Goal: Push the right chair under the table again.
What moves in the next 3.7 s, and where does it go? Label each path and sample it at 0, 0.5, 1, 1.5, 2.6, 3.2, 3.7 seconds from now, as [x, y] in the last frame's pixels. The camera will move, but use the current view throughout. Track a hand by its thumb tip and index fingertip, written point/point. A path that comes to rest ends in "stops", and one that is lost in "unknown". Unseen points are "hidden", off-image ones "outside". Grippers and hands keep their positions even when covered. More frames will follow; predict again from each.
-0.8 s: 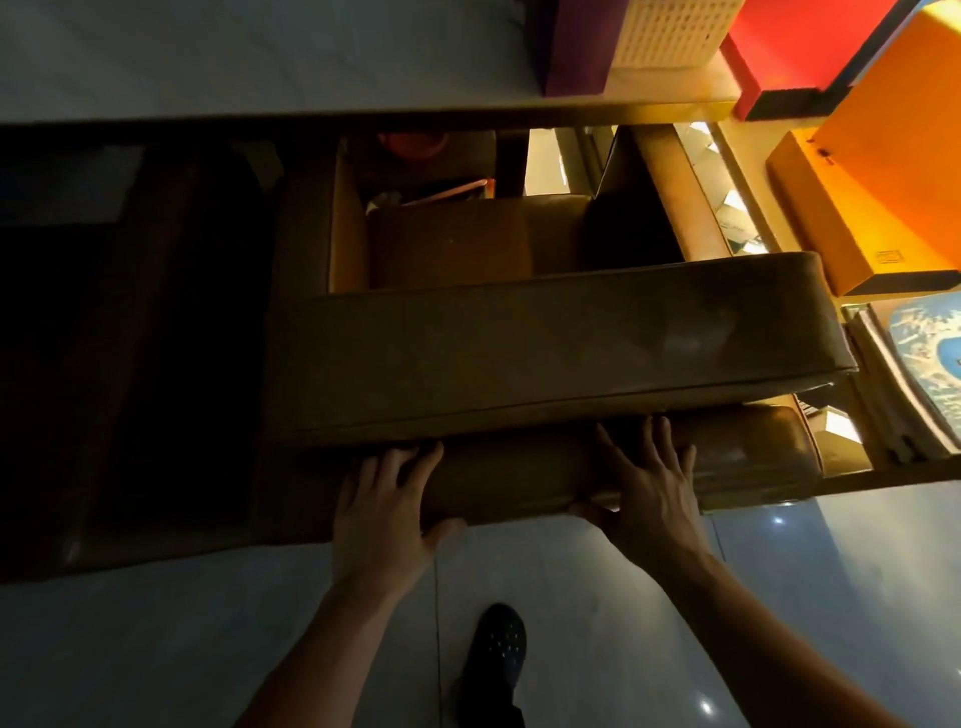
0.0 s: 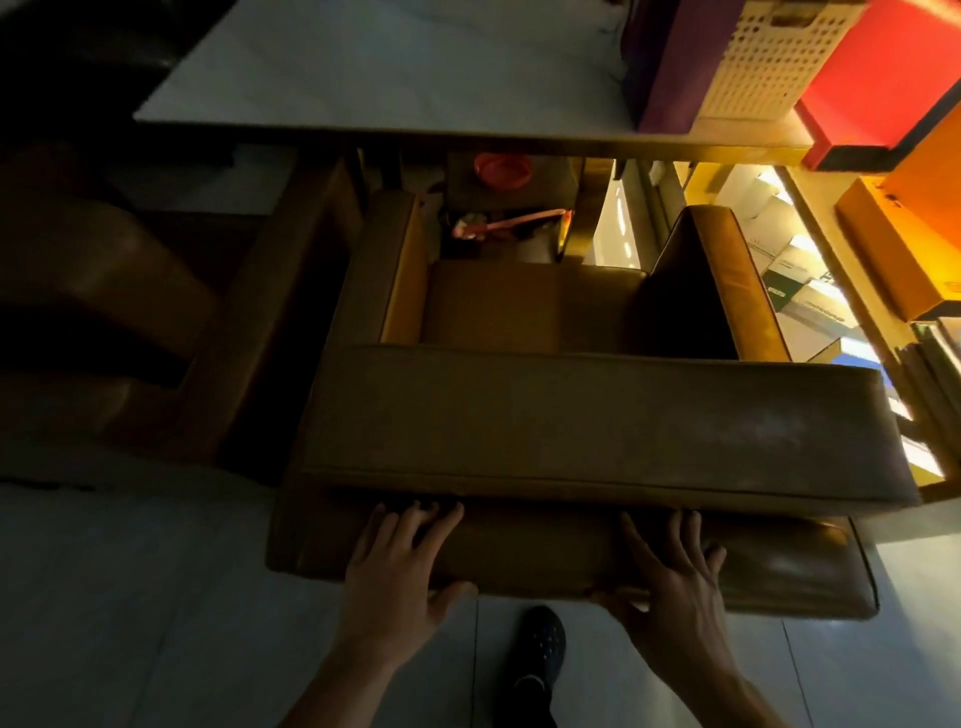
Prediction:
brown leather armchair: [578, 408] [545, 369] [537, 311] [532, 324] [525, 320] [517, 321] [530, 321]
left hand: [479, 579]/[458, 507] [455, 518]/[440, 449] [459, 444]/[441, 383] [453, 451]/[438, 389] [446, 448]/[433, 387] [442, 451]/[431, 389] [430, 451]/[430, 385]
right hand: [591, 590]/[621, 520] [561, 529]/[594, 472] [557, 444]/[592, 400] [549, 454]/[586, 414] [542, 449]/[584, 417] [536, 449]/[580, 418] [539, 464]/[582, 427]

